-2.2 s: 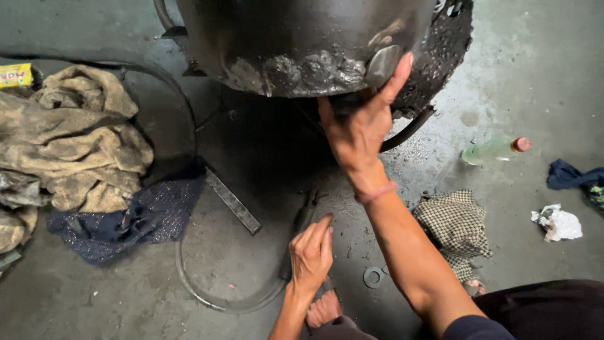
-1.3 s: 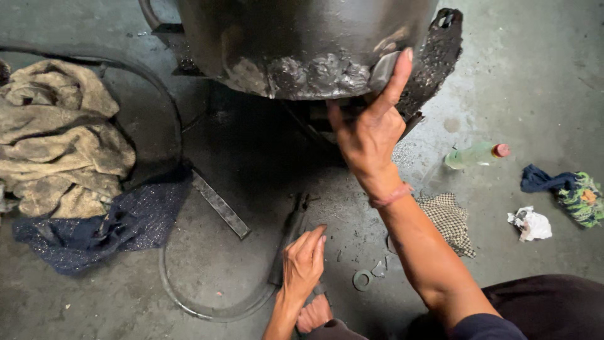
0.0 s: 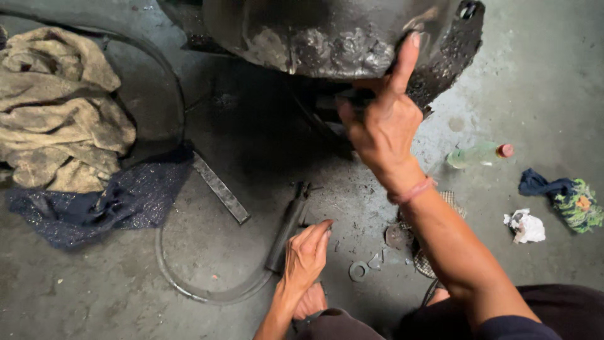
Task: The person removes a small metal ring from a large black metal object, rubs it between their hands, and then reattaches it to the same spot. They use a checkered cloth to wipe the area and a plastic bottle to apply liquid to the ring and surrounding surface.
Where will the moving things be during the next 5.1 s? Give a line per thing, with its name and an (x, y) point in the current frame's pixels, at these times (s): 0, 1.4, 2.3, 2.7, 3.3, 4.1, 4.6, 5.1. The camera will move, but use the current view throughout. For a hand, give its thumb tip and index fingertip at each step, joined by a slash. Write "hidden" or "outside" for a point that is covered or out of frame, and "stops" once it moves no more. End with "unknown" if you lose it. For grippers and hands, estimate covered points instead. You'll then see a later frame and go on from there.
left hand: (326, 233)/(329, 222) (323, 239)/(327, 229) (314, 242)/(317, 231) (320, 242)/(323, 232) (316, 243)/(320, 232) (325, 237)/(327, 228) (320, 187)/(318, 194) (427, 215)/(425, 198)
right hand: (342, 101)/(422, 52) (376, 82)/(372, 71) (335, 92)/(435, 70) (336, 92)/(427, 66) (322, 82)/(420, 71) (352, 101)/(439, 62) (375, 85)/(463, 21) unknown

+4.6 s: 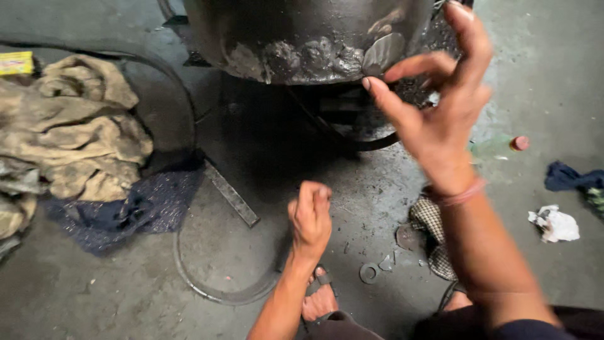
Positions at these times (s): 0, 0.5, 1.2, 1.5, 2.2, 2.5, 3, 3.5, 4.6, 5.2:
clear plastic bottle with red cap: (493, 149) (493, 149) (425, 233) (436, 233) (384, 226) (388, 226) (386, 226) (386, 225) (386, 228) (386, 232)
left hand: (324, 189)/(323, 196) (434, 214)/(431, 196) (437, 186)/(437, 164) (391, 186)/(393, 189) (318, 97)/(341, 72) (309, 81)/(339, 58) (299, 82)/(325, 58) (286, 87)/(317, 59) (288, 72)/(314, 46) (285, 74)/(309, 48)

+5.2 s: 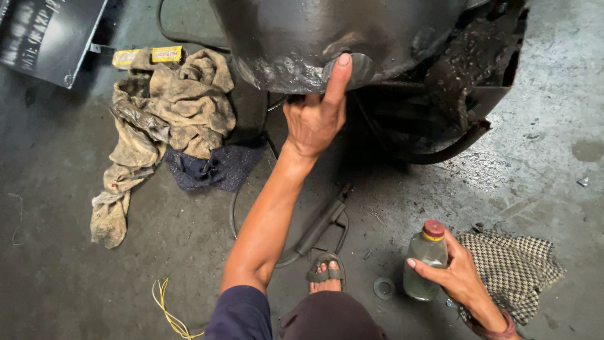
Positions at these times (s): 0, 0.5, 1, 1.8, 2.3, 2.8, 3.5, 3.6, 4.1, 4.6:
left hand: (335, 82)/(343, 62) (341, 80)/(352, 57) (349, 79)/(368, 59) (361, 76)/(398, 70) (334, 94)/(372, 89) (361, 94)/(340, 97) (339, 87)/(311, 93) (333, 87)/(307, 91) (335, 92)/(316, 94) (344, 96)/(313, 97)

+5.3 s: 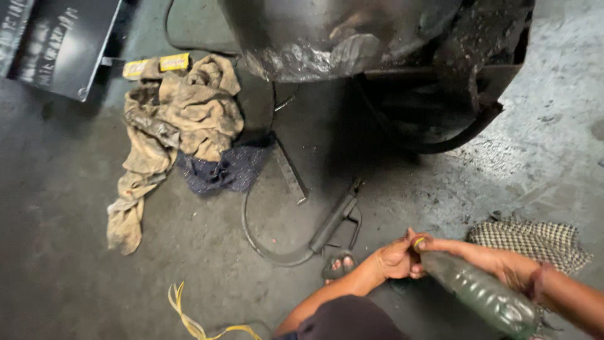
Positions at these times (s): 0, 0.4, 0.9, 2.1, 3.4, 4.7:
clear plastic bottle with red cap: (475, 289) (461, 285) (422, 268) (416, 274) (418, 275) (417, 263)
left hand: (409, 227)/(430, 243) (402, 216)/(413, 227) (340, 98)/(318, 101) (342, 80)/(323, 83) (376, 59)/(324, 39) (360, 118)/(336, 65)
right hand: (424, 243)/(427, 275) (418, 233)/(417, 259) (400, 248)/(409, 235) (391, 260)/(400, 243) (396, 261)/(402, 242) (397, 248)/(411, 228)

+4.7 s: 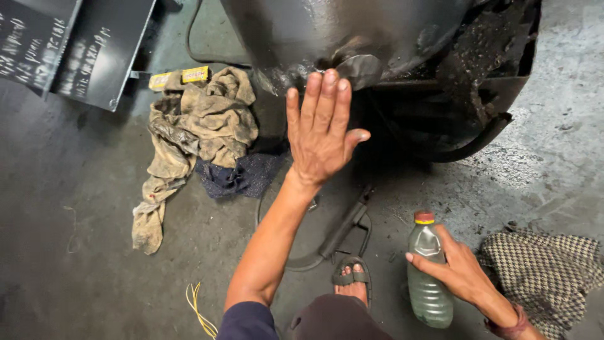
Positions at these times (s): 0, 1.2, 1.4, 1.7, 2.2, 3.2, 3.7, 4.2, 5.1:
clear plastic bottle with red cap: (428, 272) (431, 275) (429, 274) (430, 275) (428, 274) (430, 277) (427, 275) (423, 275) (416, 275)
left hand: (368, 128)/(345, 79) (372, 125)/(357, 69) (370, 120)/(353, 68) (354, 114)/(331, 69) (345, 108)/(324, 72) (345, 113)/(347, 63) (342, 115)/(339, 56) (333, 117)/(339, 64) (332, 109)/(358, 63)
right hand: (409, 255)/(423, 236) (412, 262)/(417, 238) (410, 261)/(416, 239) (410, 260)/(416, 236) (409, 260)/(414, 237) (413, 264)/(416, 238) (409, 266)/(412, 239) (403, 264)/(410, 240) (396, 266)/(401, 237)

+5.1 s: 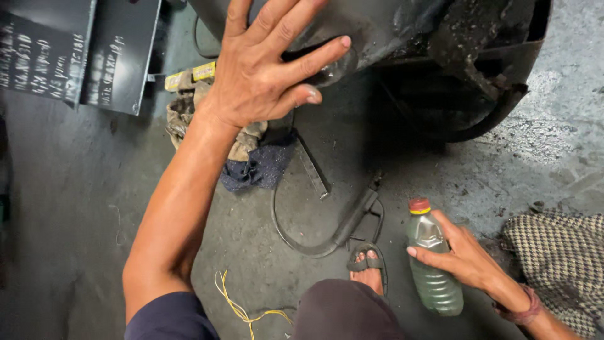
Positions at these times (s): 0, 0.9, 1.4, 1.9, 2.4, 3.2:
clear plastic bottle with red cap: (432, 259) (442, 263) stops
left hand: (317, 98)/(342, 45) (399, 103)/(358, 58) (387, 83)/(368, 43) (350, 78)/(368, 52) (343, 81)/(381, 53) (334, 82)/(300, 62)
right hand: (410, 250)/(417, 220) (421, 257)/(428, 222) (428, 259)/(430, 222) (426, 258)/(426, 219) (425, 255)/(428, 222) (426, 255)/(430, 223)

